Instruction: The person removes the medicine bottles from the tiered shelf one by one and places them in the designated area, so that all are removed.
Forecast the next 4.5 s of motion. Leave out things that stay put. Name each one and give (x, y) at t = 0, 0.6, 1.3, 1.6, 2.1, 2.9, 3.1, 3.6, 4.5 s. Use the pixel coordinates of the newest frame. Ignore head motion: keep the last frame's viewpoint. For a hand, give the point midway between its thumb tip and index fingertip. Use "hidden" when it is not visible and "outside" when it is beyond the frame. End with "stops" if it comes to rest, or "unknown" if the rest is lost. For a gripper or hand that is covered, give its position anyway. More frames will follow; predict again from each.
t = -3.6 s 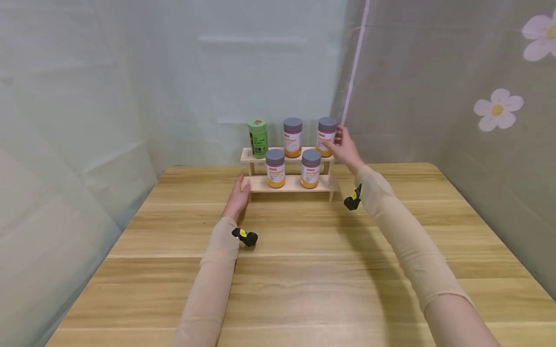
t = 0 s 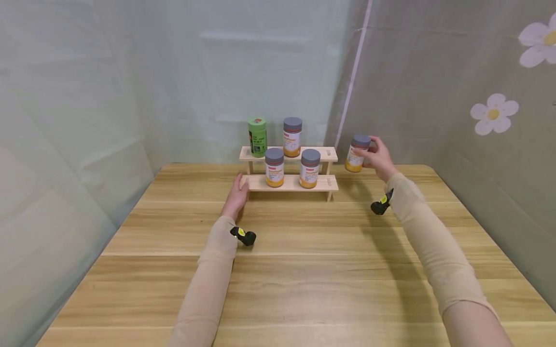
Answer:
gray-capped white and orange medicine bottle: (357, 153) (355, 160) (352, 167) (351, 169) stops
right hand: (351, 142) (349, 150) (346, 157) (345, 159) (345, 161) (349, 160) (351, 156) (352, 151) (347, 148)

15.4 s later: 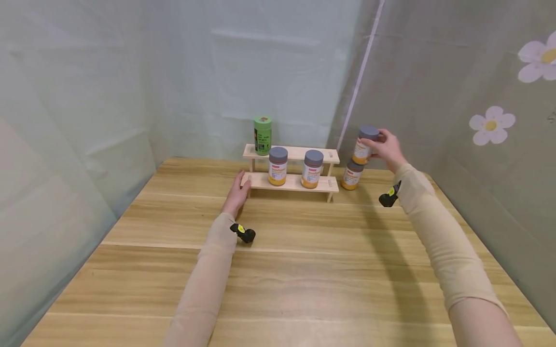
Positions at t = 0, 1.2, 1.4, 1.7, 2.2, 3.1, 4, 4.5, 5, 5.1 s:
gray-capped white and orange medicine bottle: (365, 146) (377, 147) (379, 148) (382, 147) (384, 152) (385, 167) (380, 177) stops
right hand: (357, 135) (371, 135) (373, 135) (376, 136) (379, 140) (381, 156) (374, 167) stops

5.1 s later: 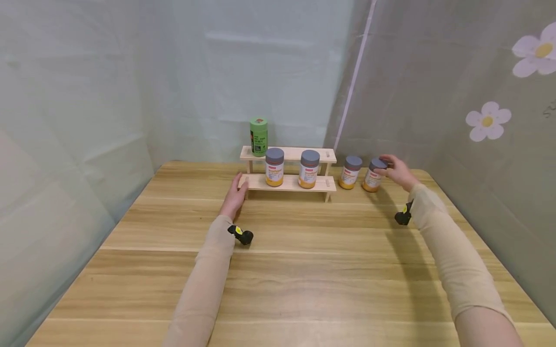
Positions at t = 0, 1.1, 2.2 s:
right hand: (369, 162) (350, 143) (311, 130)

